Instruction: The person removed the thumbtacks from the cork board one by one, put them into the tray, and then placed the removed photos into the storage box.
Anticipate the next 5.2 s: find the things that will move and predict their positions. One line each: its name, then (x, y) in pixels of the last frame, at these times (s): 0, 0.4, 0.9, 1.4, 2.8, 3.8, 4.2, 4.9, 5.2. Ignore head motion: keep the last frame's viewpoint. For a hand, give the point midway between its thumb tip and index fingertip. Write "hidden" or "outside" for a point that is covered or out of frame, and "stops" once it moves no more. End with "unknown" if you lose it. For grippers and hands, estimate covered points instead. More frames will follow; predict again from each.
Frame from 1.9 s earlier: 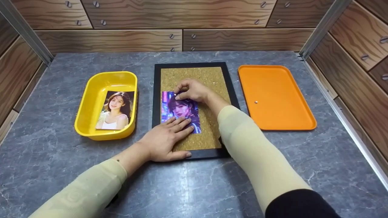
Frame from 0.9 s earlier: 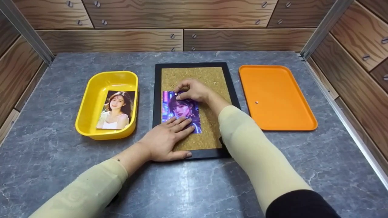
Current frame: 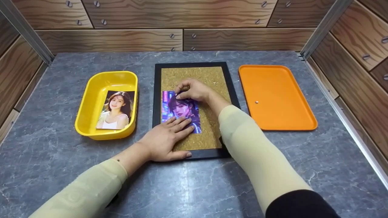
silver thumbtack: (176, 94) (176, 94) (175, 94) (175, 94) (176, 93) (176, 92) (176, 91) (183, 88) (187, 87)
right hand: (183, 100) (183, 99) (183, 98) (183, 99) (183, 98) (183, 97) (184, 96) (191, 93) (195, 91)

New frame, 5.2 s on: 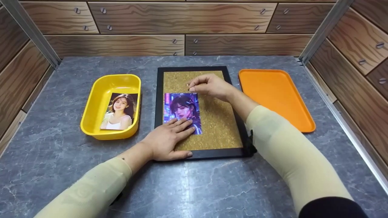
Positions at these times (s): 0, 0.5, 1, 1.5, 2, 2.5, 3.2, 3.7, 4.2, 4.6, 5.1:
silver thumbtack: (189, 90) (197, 88) (207, 87) (218, 84) (233, 83) (243, 85) (259, 89) (265, 93) (268, 97) (269, 99) (269, 103)
right hand: (196, 94) (204, 92) (213, 90) (225, 88) (238, 88) (248, 88) (263, 93) (269, 97) (271, 101) (273, 103) (273, 105)

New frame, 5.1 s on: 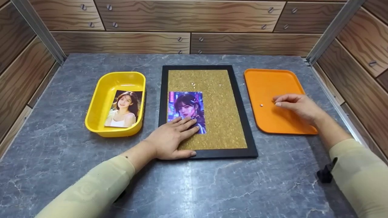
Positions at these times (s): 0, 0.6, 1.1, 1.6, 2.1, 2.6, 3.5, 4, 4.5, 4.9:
silver thumbtack: (275, 104) (274, 108) (273, 110) stops
right hand: (278, 106) (278, 110) (277, 111) (276, 112) (276, 111) (277, 108) (273, 93) (249, 86) (226, 88) (217, 91)

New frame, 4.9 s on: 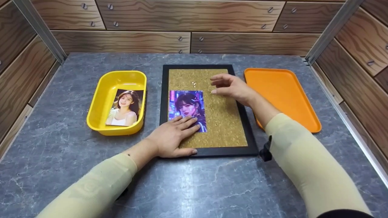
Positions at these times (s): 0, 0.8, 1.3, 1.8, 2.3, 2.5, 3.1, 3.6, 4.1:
right hand: (217, 90) (209, 95) (209, 96) (208, 99) (208, 99) (208, 99) (207, 97) (207, 95) (207, 93)

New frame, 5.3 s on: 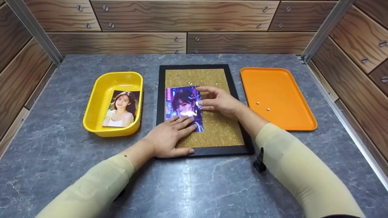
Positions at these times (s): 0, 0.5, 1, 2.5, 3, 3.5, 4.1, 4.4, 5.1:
right hand: (203, 100) (204, 103) (204, 106) (204, 110) (204, 110) (205, 110) (205, 109) (205, 109) (205, 106)

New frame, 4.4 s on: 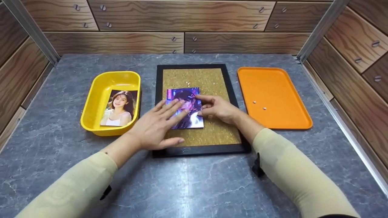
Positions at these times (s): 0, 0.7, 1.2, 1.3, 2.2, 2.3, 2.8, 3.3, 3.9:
purple neon portrait photo: (184, 108) (185, 106) (184, 104) (184, 102) (181, 97) (180, 96) (179, 93) (173, 91) (164, 89)
left hand: (192, 127) (160, 107) (131, 104) (127, 104) (108, 113) (108, 114) (109, 117) (108, 117) unknown
right hand: (203, 109) (203, 106) (203, 102) (202, 101) (200, 96) (200, 95) (199, 91) (194, 89) (185, 88)

